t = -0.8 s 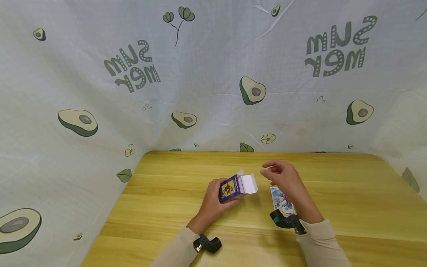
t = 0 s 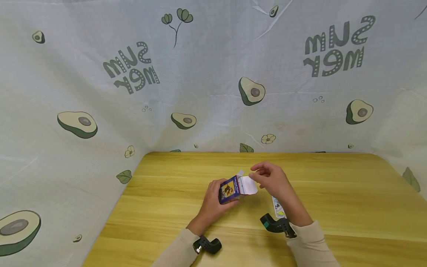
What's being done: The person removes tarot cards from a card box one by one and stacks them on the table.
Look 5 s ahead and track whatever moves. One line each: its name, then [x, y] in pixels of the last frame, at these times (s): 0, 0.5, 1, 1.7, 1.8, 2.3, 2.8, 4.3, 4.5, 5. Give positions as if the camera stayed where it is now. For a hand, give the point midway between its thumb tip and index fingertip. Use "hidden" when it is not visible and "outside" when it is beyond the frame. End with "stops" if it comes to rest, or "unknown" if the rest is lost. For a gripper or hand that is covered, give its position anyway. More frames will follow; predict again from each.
tarot card with orange figure: hidden hidden hidden hidden hidden [243, 183] [245, 183] [251, 182] [252, 181] [256, 180]
right hand: [260, 173] [254, 179] [252, 184] [252, 186] [252, 186] [254, 185] [257, 182] [271, 176] [273, 176] [279, 175]

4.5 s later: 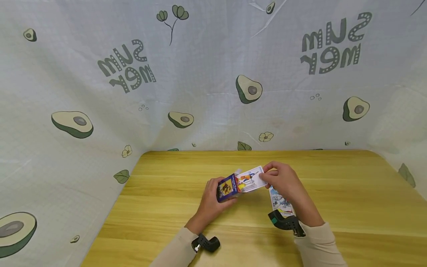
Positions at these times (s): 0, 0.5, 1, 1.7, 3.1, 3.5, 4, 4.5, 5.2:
tarot card with orange figure: [250, 179] [254, 178] [261, 175] [262, 180] [281, 191] [283, 192] [284, 195] [284, 198] [282, 198]
right hand: [270, 174] [276, 173] [284, 168] [283, 167] [297, 180] [298, 180] [298, 183] [297, 186] [297, 187]

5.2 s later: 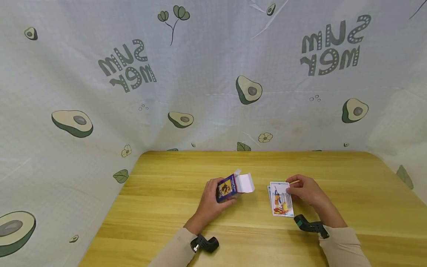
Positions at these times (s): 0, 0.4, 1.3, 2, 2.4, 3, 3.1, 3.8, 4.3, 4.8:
right hand: [296, 188] [296, 189] [295, 189] [294, 190] [294, 190] [294, 189] [294, 188] [285, 180] [274, 176] [263, 176]

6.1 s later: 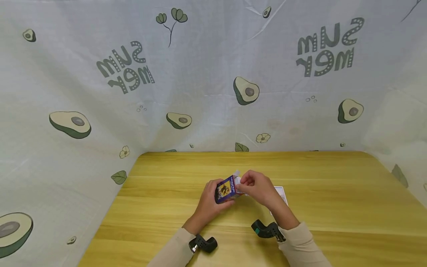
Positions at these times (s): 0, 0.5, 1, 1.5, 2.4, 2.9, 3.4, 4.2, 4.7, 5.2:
tarot card with blue-robed queen: hidden hidden [239, 182] [240, 183] [244, 182] [246, 181] [249, 179] [259, 176] [267, 177] [275, 178]
right hand: [248, 186] [248, 188] [250, 187] [251, 187] [258, 182] [262, 179] [270, 176] [282, 170] [289, 167] [293, 170]

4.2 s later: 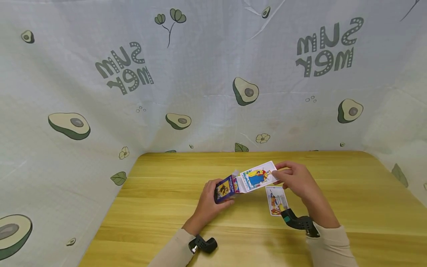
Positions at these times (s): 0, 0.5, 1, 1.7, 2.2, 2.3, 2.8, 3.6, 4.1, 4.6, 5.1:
tarot card with blue-robed queen: [258, 177] [267, 177] [274, 178] [282, 187] [284, 191] [284, 192] [281, 198] [280, 199] stops
right hand: [282, 171] [289, 167] [293, 170] [298, 173] [298, 178] [297, 179] [294, 185] [292, 188] stops

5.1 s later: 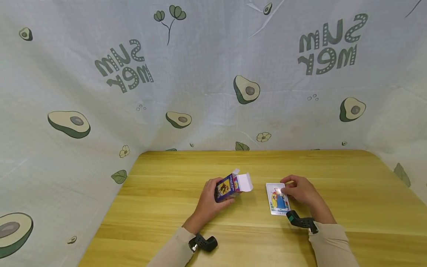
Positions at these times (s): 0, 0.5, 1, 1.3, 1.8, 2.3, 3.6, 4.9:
right hand: [292, 188] [292, 188] [291, 188] [291, 189] [291, 190] [291, 190] [282, 179] [258, 182]

